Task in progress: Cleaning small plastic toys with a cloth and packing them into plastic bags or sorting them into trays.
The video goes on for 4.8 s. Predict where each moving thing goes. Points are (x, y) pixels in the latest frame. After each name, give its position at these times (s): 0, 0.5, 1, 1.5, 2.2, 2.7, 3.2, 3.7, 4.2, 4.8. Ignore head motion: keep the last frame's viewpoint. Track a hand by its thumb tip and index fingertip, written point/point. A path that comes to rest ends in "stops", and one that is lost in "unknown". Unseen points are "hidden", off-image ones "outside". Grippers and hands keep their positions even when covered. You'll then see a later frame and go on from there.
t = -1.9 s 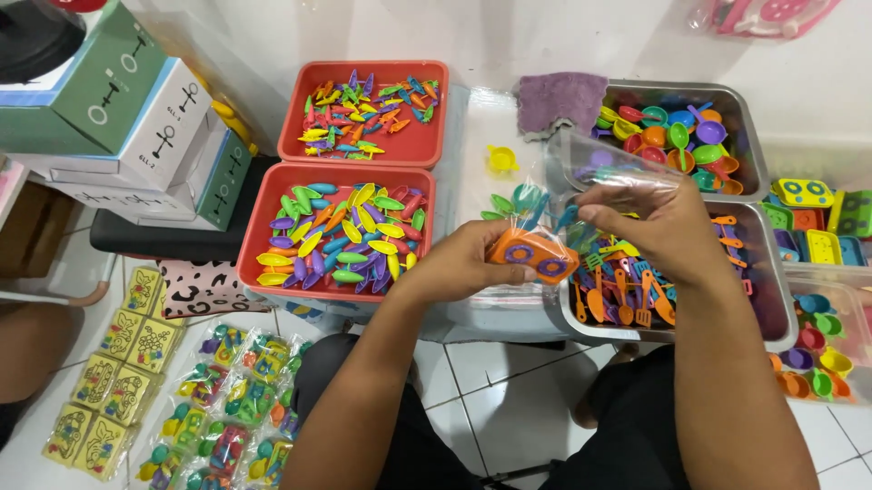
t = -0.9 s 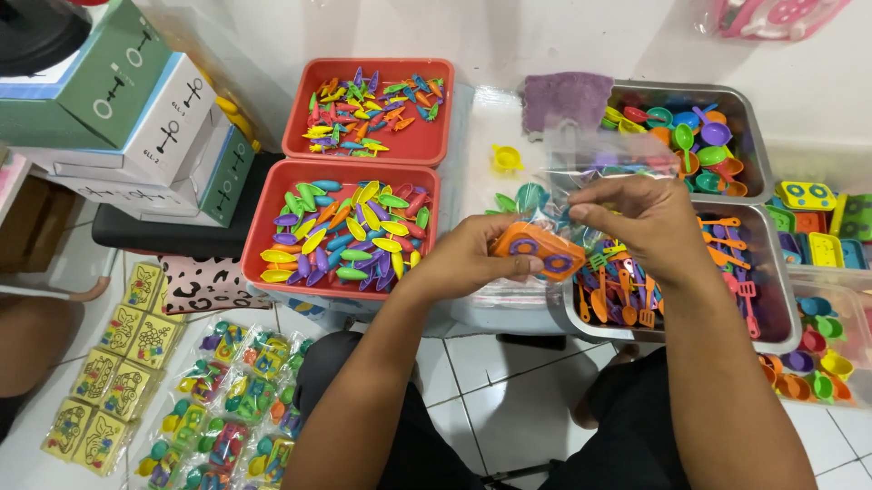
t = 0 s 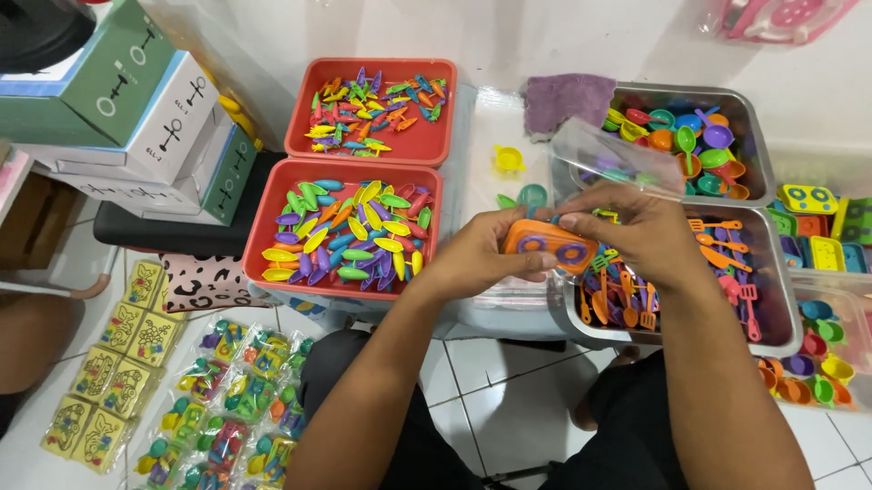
clear plastic bag: (599, 184) (565, 202) (533, 200) (502, 214) (514, 236) (505, 242) (505, 225) (526, 237) (527, 225) (537, 222)
orange toy stove: (549, 246) (543, 244) (529, 254) (508, 306) (505, 303) (502, 302) (499, 297) (511, 293) (513, 296) (500, 285)
pair of green toy vegetables: (505, 203) (505, 203) (505, 203) (505, 203) hidden hidden (537, 203) (557, 187) (543, 179) (591, 155)
left hand: (549, 262)/(556, 226) (540, 256)/(556, 217) (525, 193)/(537, 167) (504, 178)/(512, 142) (527, 177)/(537, 152) (511, 170)/(524, 153) (498, 167)/(510, 141) (543, 187)/(555, 163) (531, 182)/(540, 173) (543, 209)/(548, 168)
right hand: (566, 227)/(566, 212) (582, 221)/(578, 202) (547, 264)/(537, 236) (531, 300)/(517, 253) (552, 226)/(543, 203) (525, 225)/(524, 211) (571, 207)/(563, 190) (600, 197)/(583, 190) (566, 193)/(567, 184) (603, 168)/(624, 129)

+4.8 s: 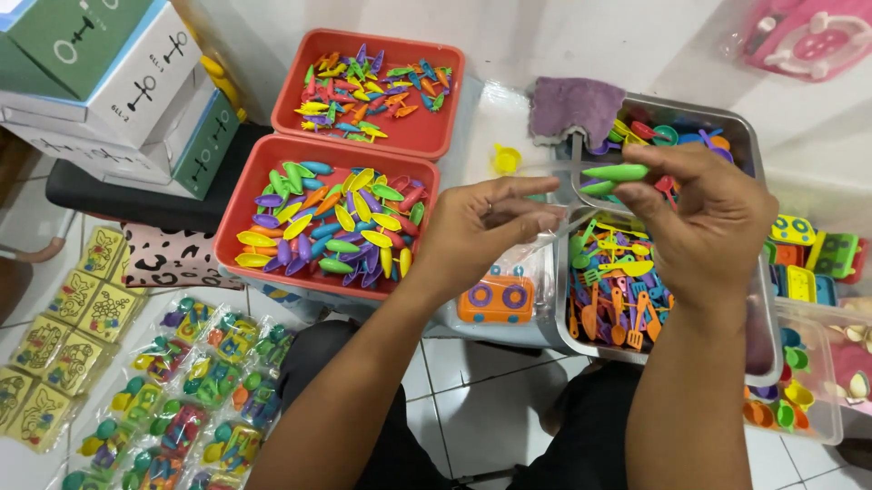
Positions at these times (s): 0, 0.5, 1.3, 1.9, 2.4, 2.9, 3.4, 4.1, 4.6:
clear plastic bag: (538, 238) (537, 239) (537, 242) (534, 242) (533, 240) (537, 239) (564, 213) (594, 176) (606, 162)
orange toy stove: (495, 299) (497, 302) (499, 304) (500, 307) (497, 306) (499, 305) (510, 310) (531, 294) (530, 297)
pair of green toy vegetables: (609, 178) (591, 196) (560, 210) (548, 207) (551, 200) (557, 210) (590, 197) (573, 212) (561, 226)
left hand: (546, 226)/(554, 184) (554, 244)/(564, 203) (553, 246)/(557, 232) (541, 230)/(549, 188) (540, 215)/(557, 200) (544, 220)/(562, 194) (563, 278)/(569, 176) (555, 267)/(576, 263) (542, 268)/(562, 266)
right hand: (610, 191)/(634, 154) (594, 214)/(619, 172) (571, 223)/(591, 193) (544, 244)/(555, 192) (573, 222)/(589, 205) (575, 225)/(577, 209) (592, 230)/(596, 204) (626, 198)/(620, 164) (608, 197)/(615, 157)

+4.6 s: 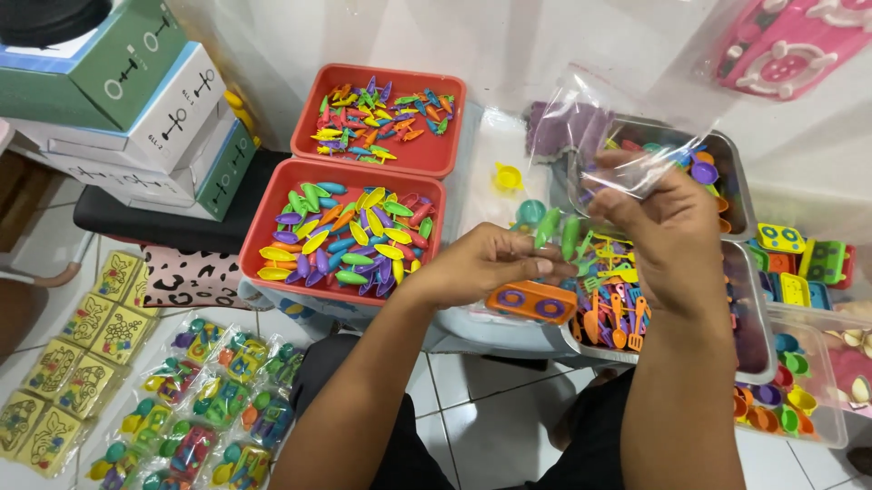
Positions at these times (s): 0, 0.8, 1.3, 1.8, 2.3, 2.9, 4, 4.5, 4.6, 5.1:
clear plastic bag: (599, 170) (596, 144) (600, 145) (609, 133) (582, 156) (569, 152) (559, 134) (505, 220) (502, 216) (505, 209)
orange toy stove: (531, 301) (542, 282) (550, 268) (550, 255) (547, 247) (534, 238) (528, 254) (491, 313) (481, 300) (484, 297)
pair of green toy vegetables: (559, 231) (561, 239) (565, 239) (564, 233) (568, 225) (550, 236) (541, 262) (504, 316) (495, 300) (500, 297)
left hand: (542, 272)/(562, 270) (543, 269)/(558, 254) (542, 286)/(552, 261) (542, 279)/(554, 244) (540, 265)/(548, 240) (539, 243)/(539, 225) (534, 208)/(541, 179) (507, 184)/(518, 172) (507, 183)/(517, 168) (503, 179)/(515, 160)
right hand: (602, 202)/(608, 165) (583, 226)/(573, 200) (579, 238)/(578, 223) (583, 218)/(582, 177) (593, 223)/(578, 174) (575, 209)/(577, 187) (543, 244)/(552, 229) (518, 316)/(500, 264) (540, 271)/(530, 223) (537, 236)/(540, 225)

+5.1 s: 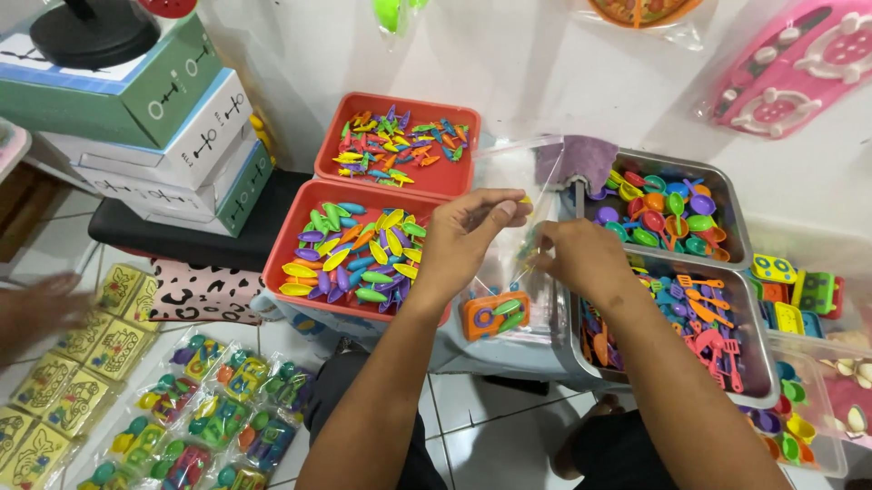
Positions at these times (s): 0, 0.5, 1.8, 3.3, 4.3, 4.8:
clear plastic bag: (515, 234) (515, 239) (520, 243) (541, 290) (533, 298) (550, 281)
orange toy stove: (495, 314) (499, 319) (503, 332) (506, 360) (507, 365) (518, 354)
pair of green toy vegetables: (510, 314) (513, 319) (517, 338) (518, 366) (518, 373) (530, 361)
pair of yellow toy vegetables: hidden (547, 246) (540, 338) (584, 238) (551, 259) (552, 261)
left hand: (514, 207)/(525, 191) (522, 212)/(534, 198) (516, 218)/(531, 207) (561, 276)/(565, 268) (553, 270)/(558, 262) (552, 289)/(562, 281)
right hand: (540, 262)/(542, 252) (547, 258)/(544, 245) (549, 343)/(543, 336) (590, 243)/(602, 220) (559, 274)/(559, 219) (598, 255)/(580, 205)

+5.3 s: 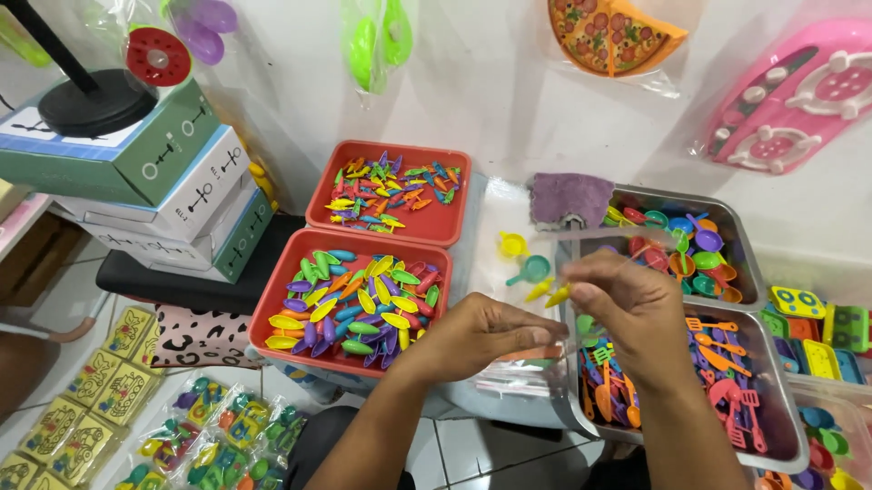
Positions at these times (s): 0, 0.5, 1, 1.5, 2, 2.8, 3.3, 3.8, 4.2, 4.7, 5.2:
clear plastic bag: (572, 286) (570, 262) (565, 268) (572, 248) (565, 257) (576, 255) (570, 274) (566, 251) (563, 258) (561, 231) (545, 240)
orange toy stove: (531, 353) (540, 349) (532, 348) (524, 355) (529, 340) (531, 330) (533, 323) (541, 318) (542, 311) (536, 302) (535, 304)
pair of green toy vegetables: (538, 362) (540, 358) (540, 357) (538, 359) (544, 346) (544, 342) (548, 336) (557, 329) (557, 322) (555, 312) (551, 318)
pair of yellow toy vegetables: (549, 293) (555, 292) (542, 303) (534, 300) (528, 307) (529, 302) (531, 308) (537, 300) (538, 297) (532, 289) (524, 299)
left hand: (542, 337)/(559, 324) (541, 333)/(560, 324) (537, 327)/(551, 328) (528, 326)/(543, 313) (529, 326)/(543, 315) (526, 351)/(535, 314) (528, 337)/(537, 311) (537, 328)/(543, 303) (539, 318)/(541, 301) (536, 307)/(541, 292) (534, 315)/(537, 296)
right hand: (572, 287)/(562, 271) (586, 278)/(572, 264) (573, 281)/(564, 258) (555, 293)/(545, 272) (552, 280)/(546, 270) (547, 303)/(547, 287) (559, 300)/(554, 288) (559, 290)/(562, 258) (558, 283)/(565, 253) (553, 278)/(563, 253) (543, 295)/(552, 275)

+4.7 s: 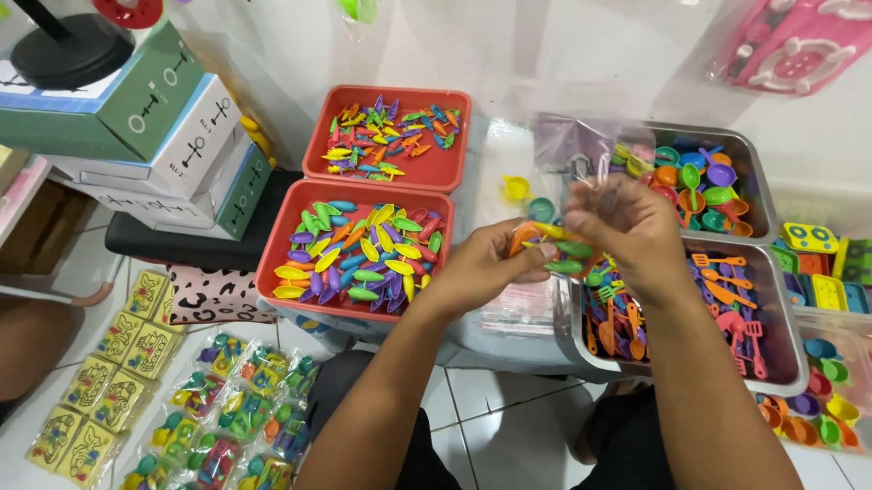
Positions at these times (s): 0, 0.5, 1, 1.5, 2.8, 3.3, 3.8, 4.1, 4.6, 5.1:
clear plastic bag: (575, 170) (557, 182) (584, 169) (553, 190) (506, 248) (515, 257) (517, 254) (506, 259) (518, 252) (509, 253)
orange toy stove: (548, 248) (547, 251) (554, 242) (547, 249) (510, 320) (507, 323) (509, 321) (506, 317) (507, 320) (495, 315)
pair of green toy vegetables: (568, 257) (564, 264) (567, 256) (560, 264) (527, 328) (519, 323) (521, 321) (517, 317) (519, 316) (508, 313)
pair of yellow toy vegetables: (544, 234) (536, 245) (545, 247) hidden (494, 329) (490, 326) (493, 324) (491, 320) (492, 322) (483, 318)
yellow toy pot: (515, 188) (515, 188) (515, 188) (515, 188) (515, 188) (515, 188) (515, 188) (515, 188) (515, 188) (648, 161)
left hand: (548, 253)/(553, 238) (546, 261)/(549, 242) (543, 243)/(547, 237) (539, 248)/(545, 237) (492, 199)/(505, 172) (508, 208)/(525, 190) (527, 218)/(529, 187) (514, 206)/(524, 195) (518, 208)/(528, 201) (522, 213)/(530, 205)
right hand: (566, 221)/(577, 194) (555, 240)/(565, 219) (581, 212)/(587, 207) (562, 228)/(571, 217) (519, 319)/(512, 297) (545, 244)/(539, 226) (563, 216)/(564, 210) (535, 289)/(526, 228) (541, 190)/(542, 181) (676, 140)/(680, 127)

